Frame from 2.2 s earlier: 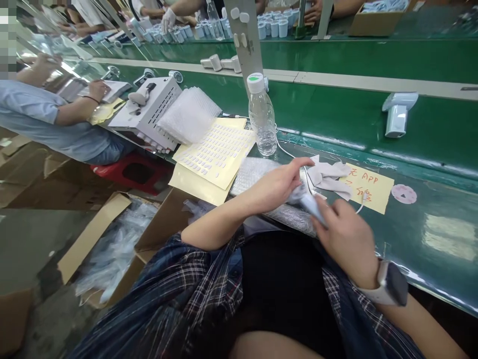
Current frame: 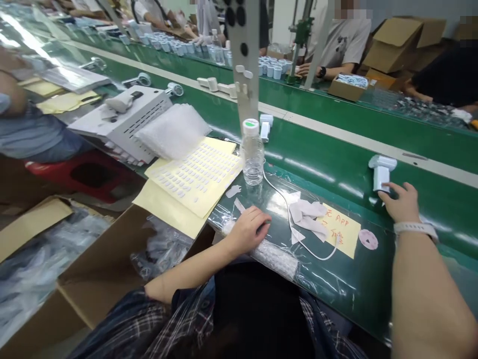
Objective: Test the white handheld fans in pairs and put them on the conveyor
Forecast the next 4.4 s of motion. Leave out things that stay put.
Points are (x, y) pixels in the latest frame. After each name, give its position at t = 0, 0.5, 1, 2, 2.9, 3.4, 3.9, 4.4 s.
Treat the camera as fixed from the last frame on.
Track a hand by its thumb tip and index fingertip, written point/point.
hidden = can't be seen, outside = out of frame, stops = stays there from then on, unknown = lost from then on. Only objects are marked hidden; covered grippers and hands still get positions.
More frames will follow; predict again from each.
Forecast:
pale blue-white handheld fan: hidden hidden (334, 174) (308, 203) (298, 197) (291, 196) (296, 199) (339, 230)
pale blue-white handheld fan: (266, 127) (286, 152) (308, 178) (285, 192) (278, 196) (264, 192) (273, 201) (286, 206)
white charging cable: (299, 237) (299, 237) (299, 237) (302, 260) (275, 258) (282, 267) hidden hidden
left hand: (267, 223)/(271, 224) (268, 232)/(268, 230) (289, 218)/(295, 212) (270, 196)/(296, 213) (256, 213)/(284, 218) (231, 190)/(275, 213) (243, 214)/(282, 219) (290, 230)/(295, 225)

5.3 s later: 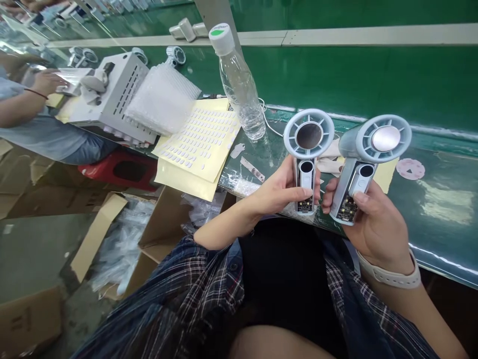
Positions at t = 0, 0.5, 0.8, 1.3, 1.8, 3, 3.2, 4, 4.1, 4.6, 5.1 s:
pale blue-white handheld fan: (366, 162) (358, 169) (355, 165) (342, 163) (316, 163) (326, 190) (326, 191) (307, 170) (300, 166) (326, 170) (348, 174)
pale blue-white handheld fan: (307, 155) (305, 156) (302, 150) (296, 154) (282, 166) (301, 179) (304, 178) (273, 167) (271, 166) (296, 160) (305, 191)
white wiping cloth: (329, 160) (329, 160) (329, 160) (329, 160) (329, 160) (336, 179) (338, 173) (347, 141) (310, 150) stops
left hand: (321, 193)/(310, 166) (316, 181)/(308, 164) (312, 181)/(304, 166) (305, 179)/(300, 162) (260, 152)/(292, 176) (284, 163)/(307, 201) (287, 163)/(309, 198) (251, 151)/(285, 187) (249, 156)/(285, 186) (295, 167)/(308, 164) (310, 181)/(301, 167)
right hand: (349, 189)/(337, 182) (343, 188)/(338, 185) (338, 184)/(334, 182) (332, 180)/(325, 179) (309, 175)/(304, 168) (325, 180)/(339, 145) unknown

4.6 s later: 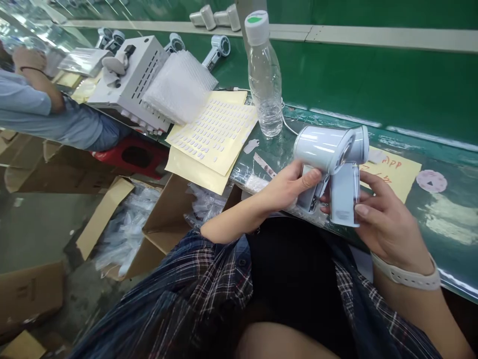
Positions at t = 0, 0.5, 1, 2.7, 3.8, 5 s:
pale blue-white handheld fan: (348, 175) (376, 181) (398, 181) (406, 225) hidden hidden
pale blue-white handheld fan: (317, 162) (330, 194) (327, 176) (336, 201) (70, 204) hidden
left hand: (320, 168)/(327, 166) (341, 184)/(326, 169) (333, 174)/(343, 187) (333, 201)/(350, 181) (261, 133)/(251, 145) unknown
right hand: (358, 205)/(356, 175) (374, 214)/(369, 189) (376, 202)/(363, 183) (342, 231)/(386, 193) unknown

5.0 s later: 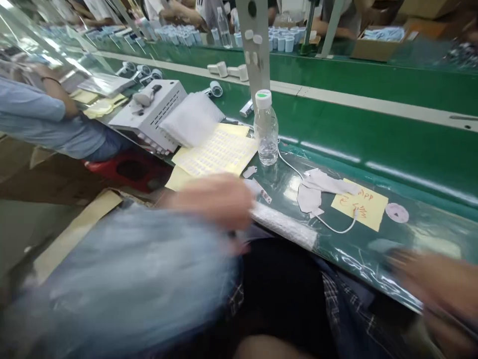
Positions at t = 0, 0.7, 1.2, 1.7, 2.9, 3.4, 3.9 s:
pale blue-white handheld fan: hidden (346, 211) (361, 195) (362, 196) (368, 202) (368, 202) (361, 195)
pale blue-white handheld fan: hidden (290, 221) (343, 193) (340, 200) (318, 193) outside hidden
bubble wrap bag: hidden hidden hidden (196, 112) (313, 173) outside hidden

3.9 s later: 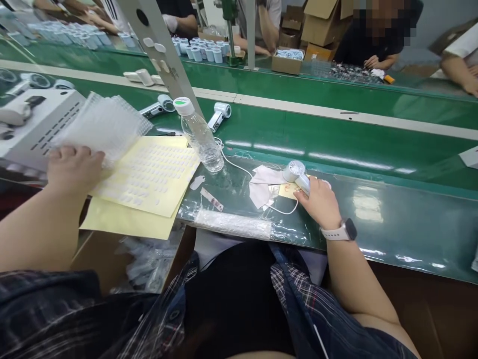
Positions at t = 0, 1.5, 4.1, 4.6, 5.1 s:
pale blue-white handheld fan: (298, 177) (293, 191) hidden hidden hidden
stack of bubble wrap bags: (101, 128) (101, 128) hidden (97, 180) (133, 205)
bubble wrap bag: (97, 132) (223, 192) hidden hidden hidden
left hand: (113, 163)/(101, 171) (260, 200)/(259, 194) unknown
right hand: (301, 191)/(307, 182) (294, 209)/(299, 197) unknown

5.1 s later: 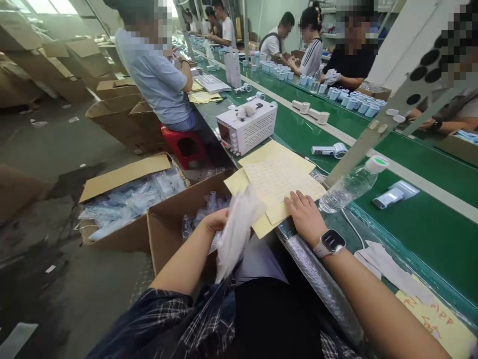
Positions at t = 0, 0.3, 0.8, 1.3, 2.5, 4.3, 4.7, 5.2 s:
pale blue-white handheld fan: (329, 151) (329, 151) (329, 151) (329, 151) (329, 151) (446, 210) outside (445, 239)
pale blue-white handheld fan: (396, 193) (396, 193) (396, 193) (396, 193) (396, 193) (396, 193) outside outside
white charging cable: (354, 229) (354, 229) (354, 229) (354, 229) (354, 229) hidden (369, 299) (386, 320)
stack of bubble wrap bags: (257, 186) (260, 209) (267, 190) (250, 210) hidden (264, 140) stops
yellow sticker sheets: (282, 181) (279, 169) (296, 143) (288, 167) (285, 176) stops
right hand: (296, 209)/(286, 200) (304, 190)/(297, 184) (326, 156)/(316, 148) (306, 190)/(295, 185) (382, 300)/(379, 281) (417, 322)/(407, 319) (417, 321)/(406, 316) (422, 322)/(416, 322)

